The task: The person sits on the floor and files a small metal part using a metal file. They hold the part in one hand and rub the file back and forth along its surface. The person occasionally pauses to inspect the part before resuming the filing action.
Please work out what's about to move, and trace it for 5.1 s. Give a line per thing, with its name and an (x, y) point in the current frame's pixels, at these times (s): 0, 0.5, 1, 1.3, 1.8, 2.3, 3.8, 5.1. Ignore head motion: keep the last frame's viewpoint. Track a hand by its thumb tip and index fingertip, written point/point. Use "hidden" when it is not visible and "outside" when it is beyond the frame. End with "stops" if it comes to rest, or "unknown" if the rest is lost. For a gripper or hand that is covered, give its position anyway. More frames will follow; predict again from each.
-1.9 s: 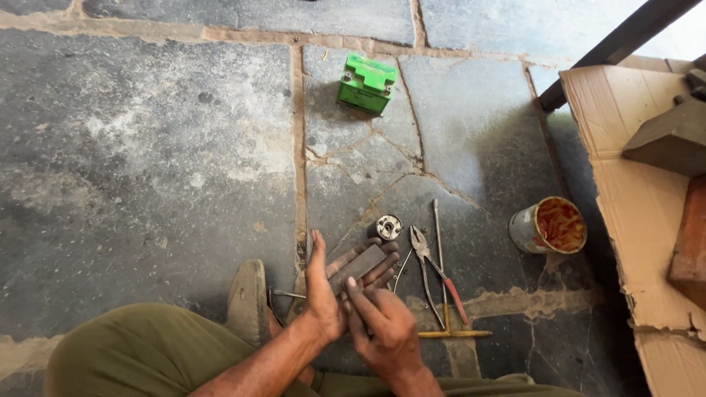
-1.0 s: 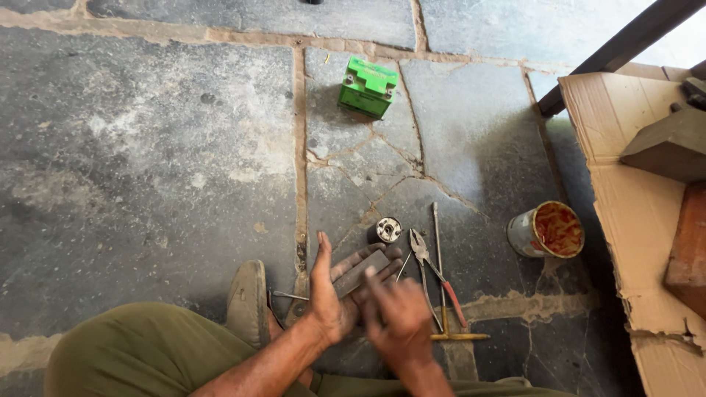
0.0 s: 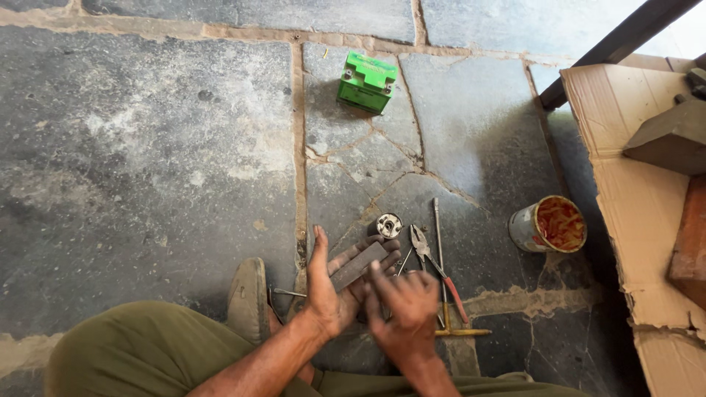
small copper metal part: (368, 281) (353, 289) (369, 285) (370, 280) (371, 281) (363, 280) (352, 291) (377, 274)
right hand: (368, 288)/(372, 262) (360, 296)/(361, 270) (368, 293)/(371, 269) (371, 290)/(369, 267) (372, 289)/(369, 268) (362, 290)/(367, 267) (360, 297)/(361, 274) (371, 287)/(377, 267)

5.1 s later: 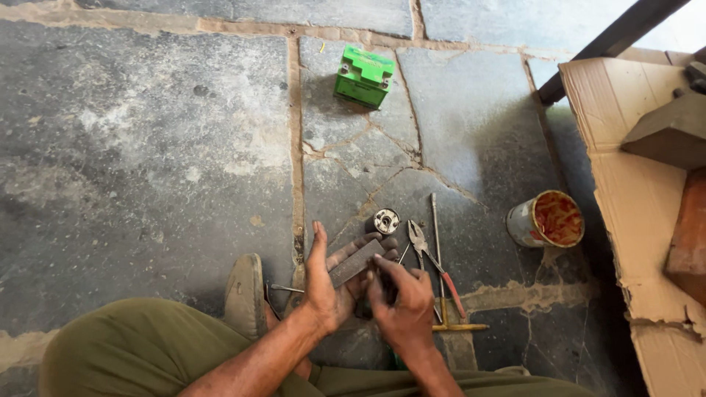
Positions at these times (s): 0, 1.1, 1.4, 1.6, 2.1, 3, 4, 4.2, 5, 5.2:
small copper metal part: (374, 269) (375, 272) (364, 283) (350, 282) (352, 284) (374, 266) (373, 268) (371, 270) (361, 277) (383, 263)
right hand: (369, 282)/(374, 262) (372, 283)/(377, 260) (374, 283)/(374, 267) (359, 289)/(356, 272) (358, 300)/(357, 271) (380, 279)/(372, 257) (369, 281)/(374, 251) (356, 293)/(357, 262) (366, 287)/(369, 256) (375, 282)/(383, 251)

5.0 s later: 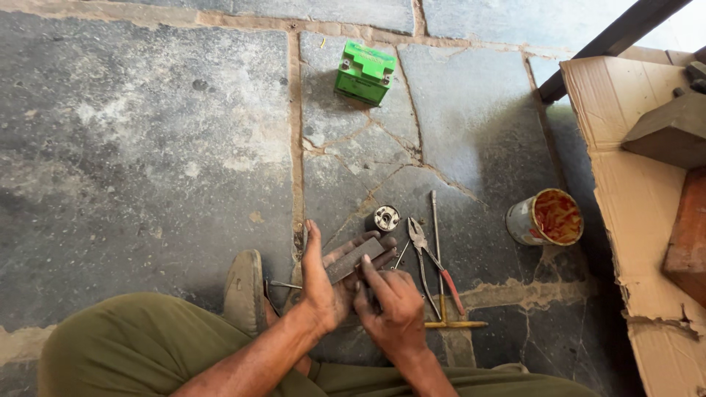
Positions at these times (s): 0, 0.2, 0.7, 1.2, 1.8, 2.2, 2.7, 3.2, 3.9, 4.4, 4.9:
small copper metal part: (362, 275) (383, 260) (348, 281) (379, 263) hidden hidden hidden hidden hidden (378, 260) (347, 286)
left hand: (303, 228)/(370, 240) (306, 222)/(375, 237) (307, 230)/(373, 243) (305, 219)/(378, 234) (304, 227)/(375, 241) (305, 225)/(375, 239) (309, 222)/(375, 238) (305, 226)/(373, 238) (309, 227)/(376, 241) (317, 224)/(382, 242) (312, 228)/(377, 242)
right hand: (366, 284)/(369, 253) (375, 279)/(383, 248) (357, 290)/(361, 260) (371, 280)/(376, 252) (355, 289)/(359, 259) (368, 280)/(374, 255) (366, 278)/(372, 249) (358, 290)/(359, 264) (356, 299)/(353, 272) (376, 277)/(377, 253) (357, 289)/(356, 261)

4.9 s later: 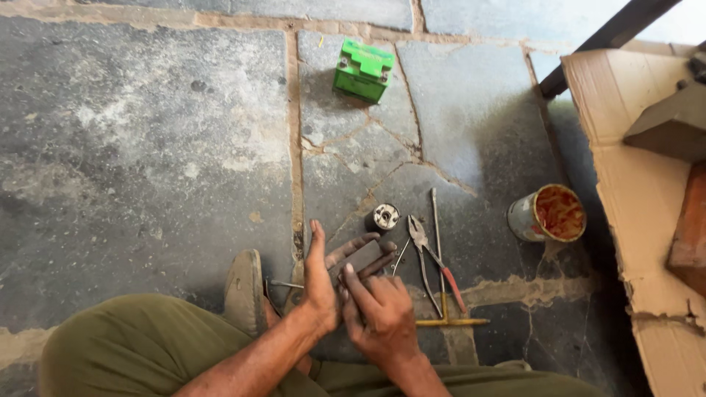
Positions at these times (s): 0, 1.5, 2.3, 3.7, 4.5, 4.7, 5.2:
small copper metal part: (344, 282) hidden (375, 255) (375, 259) (366, 261) (364, 262) (382, 257)
left hand: (308, 225)/(374, 237) (304, 221)/(370, 234) (313, 221)/(377, 236) (314, 218)/(376, 235) (308, 220)/(370, 231) (304, 213)/(366, 224) (303, 211)/(372, 221)
right hand: (355, 285)/(353, 258) (366, 284)/(364, 253) (374, 272)/(374, 248) (371, 271)/(371, 247) (361, 283)/(361, 253) (370, 273)/(361, 262) (397, 259)/(376, 248)

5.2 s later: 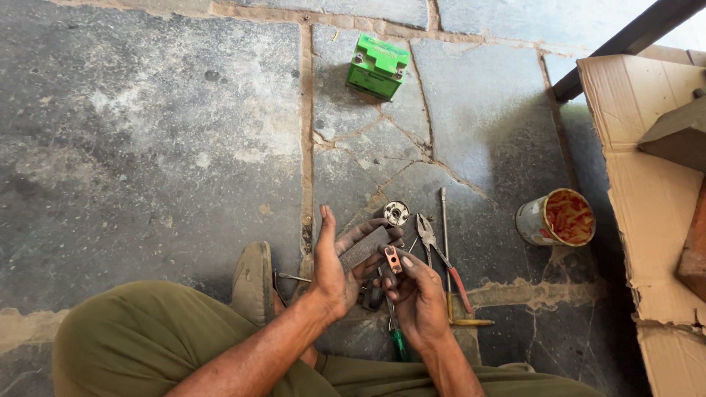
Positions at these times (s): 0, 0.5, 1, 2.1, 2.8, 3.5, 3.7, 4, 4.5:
small copper metal part: (393, 259) (372, 257) (365, 266) (352, 279) (350, 281) (352, 277) (387, 253) hidden hidden
left hand: (318, 209)/(385, 223) (313, 214)/(376, 224) (319, 218)/(373, 227) (314, 220)/(379, 235) (315, 222)/(381, 238) (315, 221)/(381, 236) (318, 214)/(384, 233) (316, 221)/(379, 235) (318, 219)/(380, 229)
right hand: (408, 262)/(386, 250) (376, 271)/(375, 245) (364, 278)/(369, 248) (359, 287)/(360, 259) (360, 286)/(360, 259) (364, 280)/(366, 252) (379, 267)/(384, 245) (369, 278)/(372, 251) (373, 271)/(377, 246)

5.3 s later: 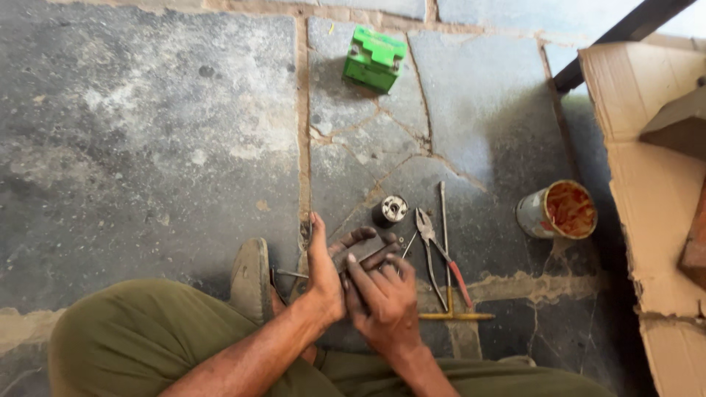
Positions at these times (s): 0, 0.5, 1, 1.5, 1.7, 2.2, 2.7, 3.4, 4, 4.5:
small copper metal part: (347, 272) (378, 251) hidden hidden hidden hidden (379, 251) stops
right hand: (358, 275)/(358, 250) (373, 265)/(376, 245) (365, 271)/(368, 245) (366, 269)/(369, 246) (362, 271)/(365, 244) (362, 274)/(366, 249) (373, 263)/(377, 243) (377, 260)/(378, 241) (357, 281)/(357, 257) (382, 261)/(383, 242)

